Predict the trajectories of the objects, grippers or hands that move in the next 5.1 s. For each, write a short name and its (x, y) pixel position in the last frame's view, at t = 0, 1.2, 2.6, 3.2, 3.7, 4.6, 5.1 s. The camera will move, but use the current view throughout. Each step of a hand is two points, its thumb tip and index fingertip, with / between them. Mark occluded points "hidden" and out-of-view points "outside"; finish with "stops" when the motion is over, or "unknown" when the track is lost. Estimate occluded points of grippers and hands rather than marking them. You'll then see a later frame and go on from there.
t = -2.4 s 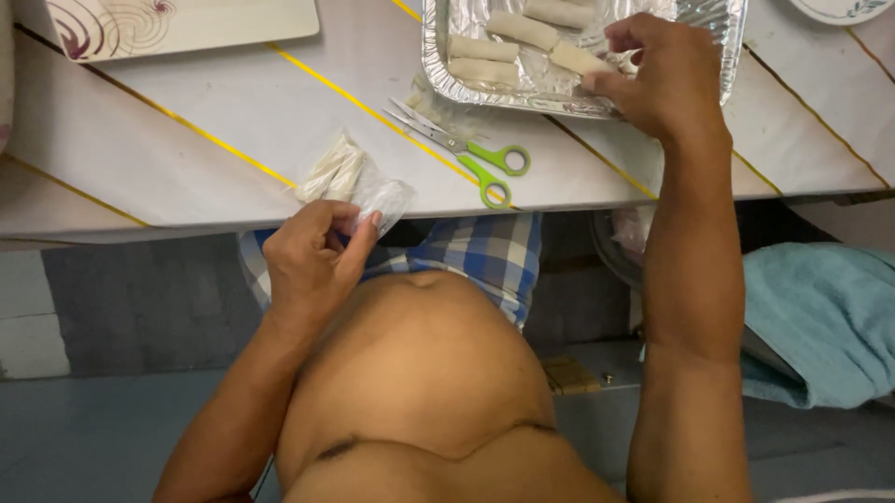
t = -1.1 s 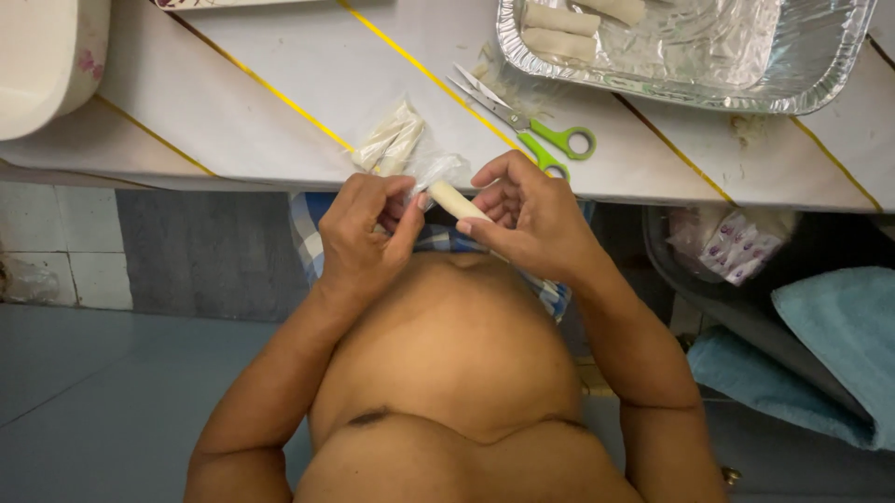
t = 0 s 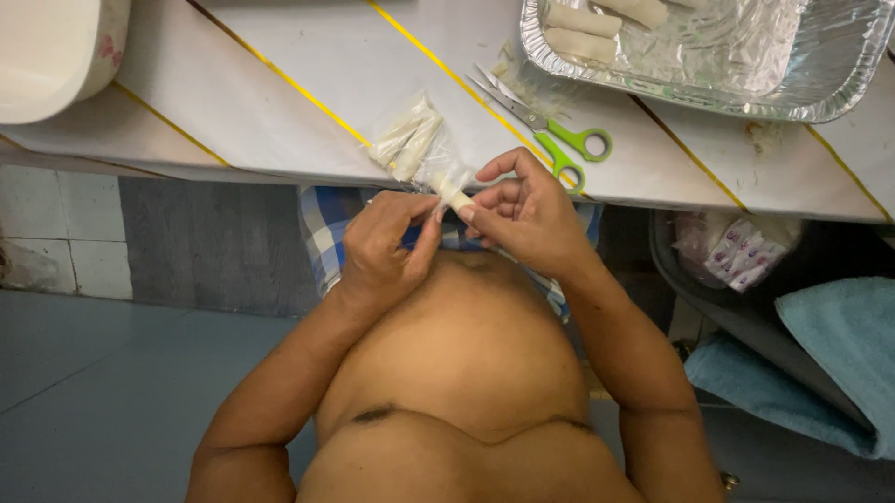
clear plastic bag of spring rolls: (418, 147) (414, 152) (424, 161) (435, 187) (411, 211) (382, 147) (381, 150)
spring roll: (453, 194) (442, 181) (439, 156) (435, 190) (413, 207) (387, 130) (382, 137)
left hand: (437, 207)/(441, 201) (436, 216)/(437, 210) (408, 163)/(385, 144) (380, 186)/(380, 191) (377, 199)/(384, 180) (384, 166)/(370, 110) (399, 162)/(387, 121)
right hand: (467, 214)/(481, 176) (454, 225)/(474, 186) (448, 194)/(447, 165) (465, 160)/(480, 150) (447, 231)/(457, 168) (432, 154)/(410, 129) (426, 158)/(418, 131)

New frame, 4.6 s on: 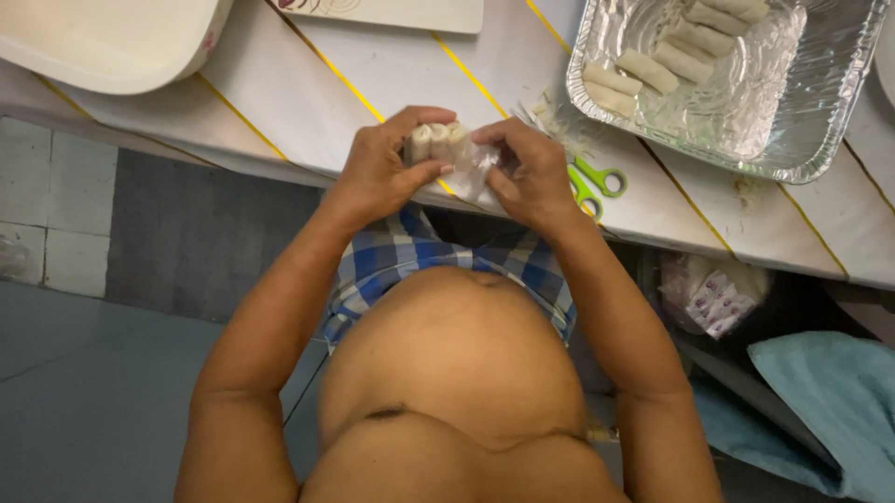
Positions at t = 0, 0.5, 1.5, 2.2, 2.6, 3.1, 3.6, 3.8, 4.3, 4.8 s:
clear plastic bag of spring rolls: (450, 154) (450, 156) (448, 173) (466, 193) (470, 187) (474, 159) (468, 158) (472, 157) (462, 159) (461, 170)
spring roll: (457, 140) (453, 145) (457, 168) (469, 190) (472, 182) (483, 158) (478, 158) (478, 156) (472, 162) (469, 173)
left hand: (452, 170)/(451, 119) (467, 167)/(462, 131) (448, 159)/(452, 141) (460, 189)/(461, 146) (433, 160)/(455, 167) (428, 181)/(425, 169) (432, 190)/(424, 179) (428, 185)/(428, 186) (410, 175)/(409, 179) (411, 190)/(413, 193)
right hand: (488, 167)/(476, 141) (485, 169)/(484, 144) (479, 200)/(487, 192) (473, 212)/(476, 206) (493, 208)/(493, 209) (497, 194)/(499, 198) (499, 187)/(498, 194) (503, 182)/(504, 189) (491, 201)/(495, 205) (483, 214)/(497, 170)

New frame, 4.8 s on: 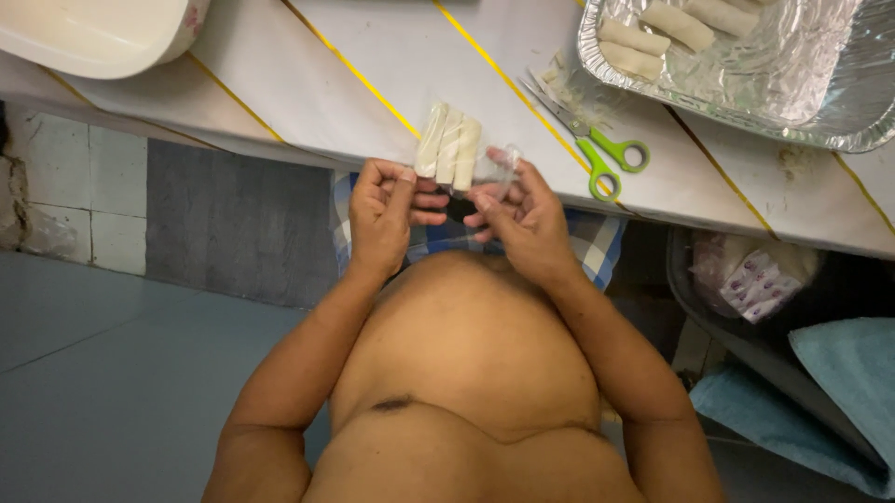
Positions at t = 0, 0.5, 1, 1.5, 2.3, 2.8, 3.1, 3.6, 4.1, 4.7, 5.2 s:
clear plastic bag of spring rolls: (457, 151) (447, 157) (447, 160) (469, 163) (471, 260) (497, 251) (505, 259) (514, 271) (498, 261) (494, 261) (477, 259)
spring roll: (466, 154) (457, 161) (454, 159) (473, 163) (478, 266) (503, 263) (512, 270) (521, 275) (505, 269) (499, 265) (476, 260)
left hand: (405, 173)/(408, 177) (465, 205)/(460, 202) (455, 202)/(450, 204) (456, 201)/(458, 187) (458, 258)/(474, 231) (466, 245)/(477, 238) (483, 249)/(483, 245) (475, 262)/(472, 271) (473, 264)/(460, 220) (493, 266)/(492, 220) (477, 247)/(477, 212)
right hand: (481, 198)/(498, 150) (467, 227)/(481, 153) (463, 222)/(470, 154) (502, 194)/(522, 141) (490, 263)/(491, 236) (503, 282)/(526, 282) (508, 295)/(536, 292) (531, 290)/(558, 296) (510, 288)/(529, 241) (520, 281)/(530, 265) (535, 296)/(535, 270)

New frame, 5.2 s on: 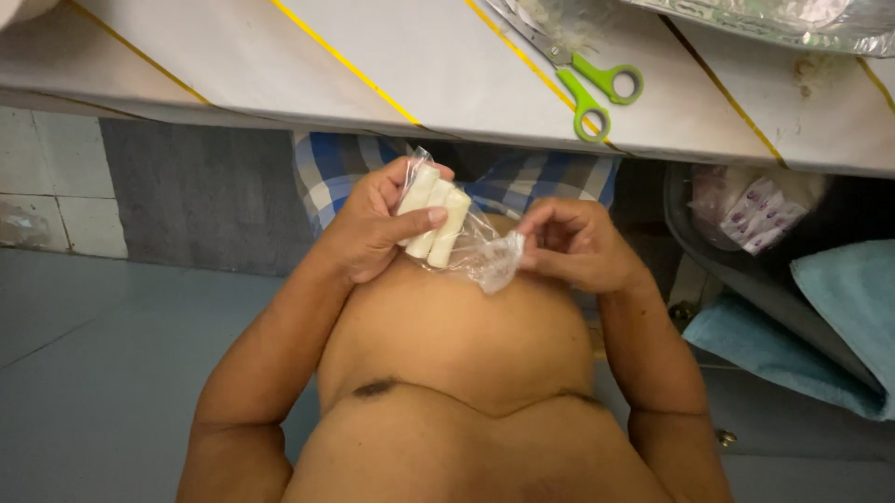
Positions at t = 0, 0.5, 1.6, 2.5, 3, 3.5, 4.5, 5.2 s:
clear plastic bag of spring rolls: (450, 228) (450, 224) (450, 213) (369, 58) (401, 72) (409, 88) (414, 96) (416, 79)
spring roll: (449, 229) (450, 228) (454, 216) (369, 64) (403, 88) (427, 89) (417, 86) (423, 70)
left hand: (448, 216)/(446, 174) (457, 232)/(447, 175) (411, 164)/(450, 160) (302, 103)/(313, 46) (382, 120)/(338, 46) (404, 104)/(388, 62) (401, 97)/(400, 48) (415, 95)/(417, 44)
right hand: (518, 263)/(517, 234) (501, 252)/(513, 233) (473, 236)/(511, 228) (391, 43)/(419, 44) (417, 54)/(451, 70) (429, 69)/(460, 57) (443, 98)/(456, 87) (439, 82)/(444, 53)

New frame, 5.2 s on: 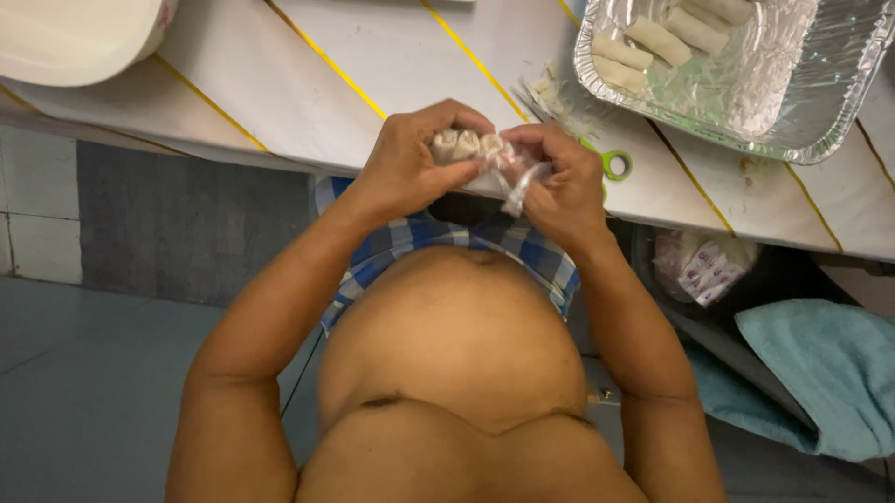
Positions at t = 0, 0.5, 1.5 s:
clear plastic bag of spring rolls: (482, 154) (477, 150) (442, 132)
spring roll: (489, 148) (477, 149) (443, 133)
left hand: (482, 167)/(492, 130) (471, 149)/(474, 119) (434, 120)/(420, 95)
right hand: (498, 157)/(505, 136) (546, 134)/(515, 124) (505, 122)/(507, 112)

